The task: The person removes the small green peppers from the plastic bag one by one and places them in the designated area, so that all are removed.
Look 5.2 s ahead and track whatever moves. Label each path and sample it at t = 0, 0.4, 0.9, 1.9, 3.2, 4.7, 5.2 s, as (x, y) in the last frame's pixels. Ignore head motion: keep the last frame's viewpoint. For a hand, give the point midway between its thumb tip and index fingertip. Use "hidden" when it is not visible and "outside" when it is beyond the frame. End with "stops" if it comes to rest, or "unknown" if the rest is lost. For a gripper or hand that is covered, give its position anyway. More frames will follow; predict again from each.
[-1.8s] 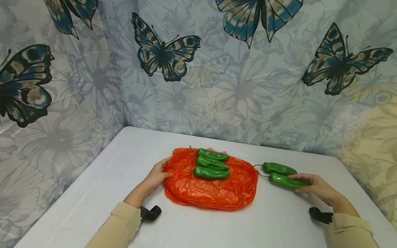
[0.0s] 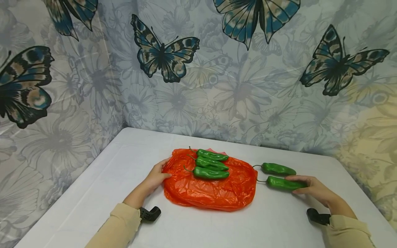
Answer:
right hand: (294, 186) (293, 185) (301, 183) (307, 172) (285, 162) (254, 159) (240, 157)

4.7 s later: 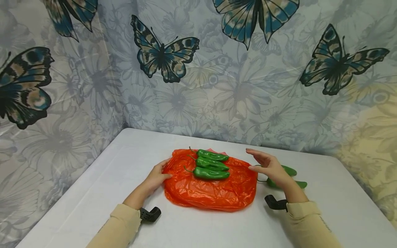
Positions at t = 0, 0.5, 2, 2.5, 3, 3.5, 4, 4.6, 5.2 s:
right hand: (254, 159) (240, 157) (219, 162) (217, 167) (217, 169) (216, 173) (216, 175) stops

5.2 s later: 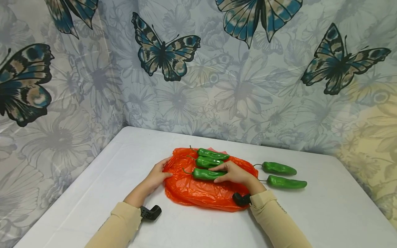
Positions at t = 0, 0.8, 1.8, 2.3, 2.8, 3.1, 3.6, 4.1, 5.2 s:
green pepper: (210, 176) (213, 165) (218, 164) (230, 166) (242, 168) (249, 172) (259, 177) (271, 183) (289, 196)
right hand: (216, 176) (220, 168) (228, 165) (238, 168) (251, 171) (258, 174) (269, 178) (280, 185) (299, 197)

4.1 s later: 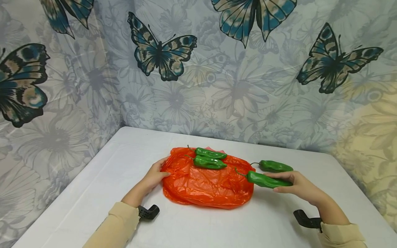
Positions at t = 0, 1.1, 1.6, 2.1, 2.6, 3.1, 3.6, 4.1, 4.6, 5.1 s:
green pepper: (267, 181) (286, 193) (290, 200) (291, 202) (289, 201) (288, 200) (288, 199) (284, 200) stops
right hand: (276, 182) (295, 195) (299, 202) (298, 203) (295, 203) (296, 202) (296, 201) (301, 197) (299, 188) (283, 177)

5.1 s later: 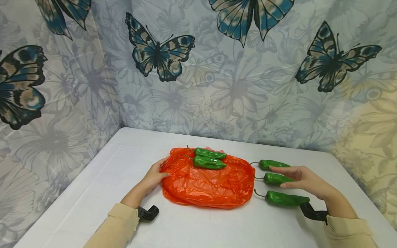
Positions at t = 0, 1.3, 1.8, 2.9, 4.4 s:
right hand: (283, 177) (240, 149) (227, 147) (213, 157) (210, 165)

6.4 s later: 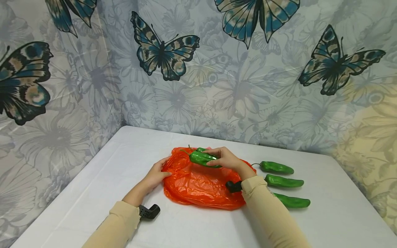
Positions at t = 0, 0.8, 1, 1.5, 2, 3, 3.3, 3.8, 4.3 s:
green pepper: (205, 159) (211, 162) (215, 163) (225, 164) (236, 173) (260, 189) (263, 197) (273, 205) (280, 210)
right hand: (210, 159) (217, 162) (220, 162) (231, 164) (242, 173) (264, 189) (267, 196) (278, 204) (285, 209)

